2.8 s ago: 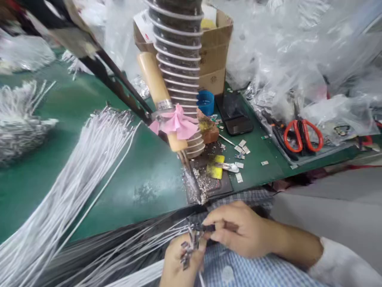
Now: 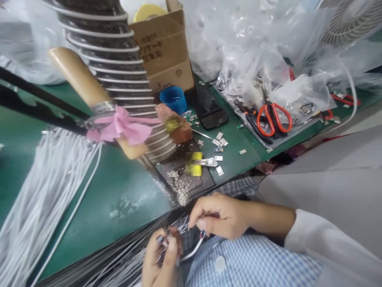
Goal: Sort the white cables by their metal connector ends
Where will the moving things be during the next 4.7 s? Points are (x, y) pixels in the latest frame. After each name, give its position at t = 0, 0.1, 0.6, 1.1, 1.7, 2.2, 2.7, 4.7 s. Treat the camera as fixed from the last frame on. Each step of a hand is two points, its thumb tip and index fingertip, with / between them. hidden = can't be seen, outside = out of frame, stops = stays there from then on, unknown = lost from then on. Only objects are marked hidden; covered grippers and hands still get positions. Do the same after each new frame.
bundle of white cables with metal connectors: (174, 249) (178, 248) (184, 248) (185, 244) (187, 251) (189, 245) (186, 243) (186, 248)
right hand: (200, 228)/(190, 231) (199, 228)/(189, 232) (191, 245)/(189, 236) (199, 231)/(187, 227) (194, 237)/(195, 238) (190, 249)/(183, 242) (203, 240)/(198, 243) (188, 236)/(180, 239)

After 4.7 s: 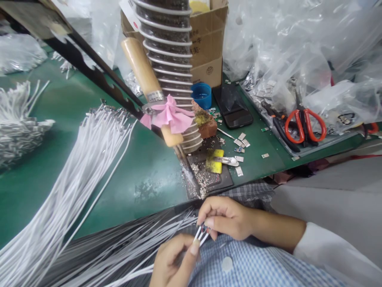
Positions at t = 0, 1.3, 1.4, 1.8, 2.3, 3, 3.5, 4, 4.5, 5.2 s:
bundle of white cables with metal connectors: (200, 237) (126, 263) (126, 263) (126, 263) (126, 263) (126, 263) hidden hidden hidden hidden
thick bundle of white cables with metal connectors: (75, 179) (75, 179) hidden hidden hidden outside outside (85, 283) outside (115, 258)
left hand: (197, 243)/(199, 260) (34, 278)/outside (43, 261)/outside (64, 239)/(29, 257) unknown
right hand: (206, 226)/(199, 227) (207, 260)/(207, 261) (204, 262)/(205, 260) (199, 262)/(204, 255) (203, 272)/(202, 257) (202, 269)/(202, 262) (198, 269)/(196, 267) (191, 268)/(196, 272) (136, 273)/(150, 262) (156, 257)/(173, 247)

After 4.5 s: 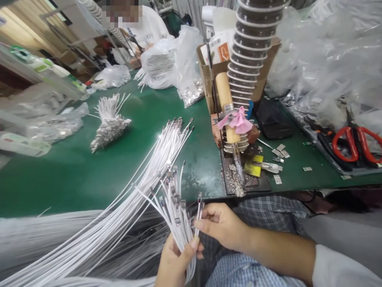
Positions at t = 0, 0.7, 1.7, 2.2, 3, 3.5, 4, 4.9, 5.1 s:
thick bundle of white cables with metal connectors: (183, 233) (184, 215) (193, 219) (192, 222) (191, 221) (188, 222) (188, 222) (181, 220) (185, 215)
left hand: (200, 237)/(194, 237) (193, 220)/(188, 215) (202, 228)/(196, 216) (200, 229)/(196, 216) (199, 228)/(195, 217) (197, 226)/(192, 217) (197, 227)/(194, 219) (198, 225)/(194, 231) (205, 220)/(198, 225)
right hand: (196, 229)/(198, 230) (209, 223)/(215, 225) (199, 230)/(211, 223) (201, 223)/(209, 224) (205, 216)/(214, 232) (203, 226)/(213, 226) (203, 227)/(216, 225) (224, 259)/(224, 241) (264, 273)/(255, 248)

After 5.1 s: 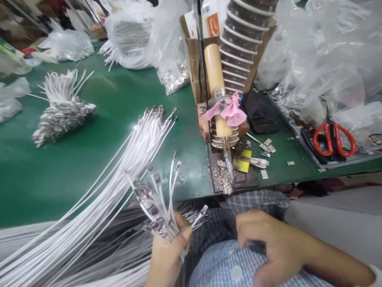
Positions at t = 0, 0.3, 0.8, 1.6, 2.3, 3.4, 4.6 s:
thick bundle of white cables with metal connectors: (165, 223) (176, 210) (187, 197) (192, 188) (188, 212) (179, 233) (177, 235)
thin piece of solder wire: hidden hidden (237, 197) (242, 190) (235, 221) hidden hidden
left hand: (189, 227)/(181, 232) (203, 216)/(190, 220) (216, 208)/(202, 208) (223, 198)/(210, 199) (209, 217)/(202, 227) (190, 238)/(190, 236) (186, 235)/(180, 227)
right hand: (255, 283)/(243, 250) (265, 215)/(265, 229) (247, 202)/(243, 206) (254, 193)/(247, 199) (246, 220)/(241, 228) (182, 230)/(190, 226) (189, 221)/(192, 233)

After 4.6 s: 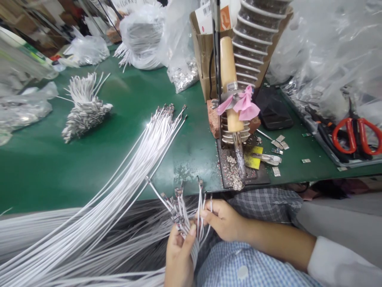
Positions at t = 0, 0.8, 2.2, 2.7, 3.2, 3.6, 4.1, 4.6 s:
right hand: (199, 213)/(202, 225) (196, 219)/(208, 219) (202, 214)/(203, 230) (200, 218)/(202, 225) (196, 221)/(201, 220) (199, 216)/(202, 219) (199, 213)/(203, 218) (202, 215)/(205, 220)

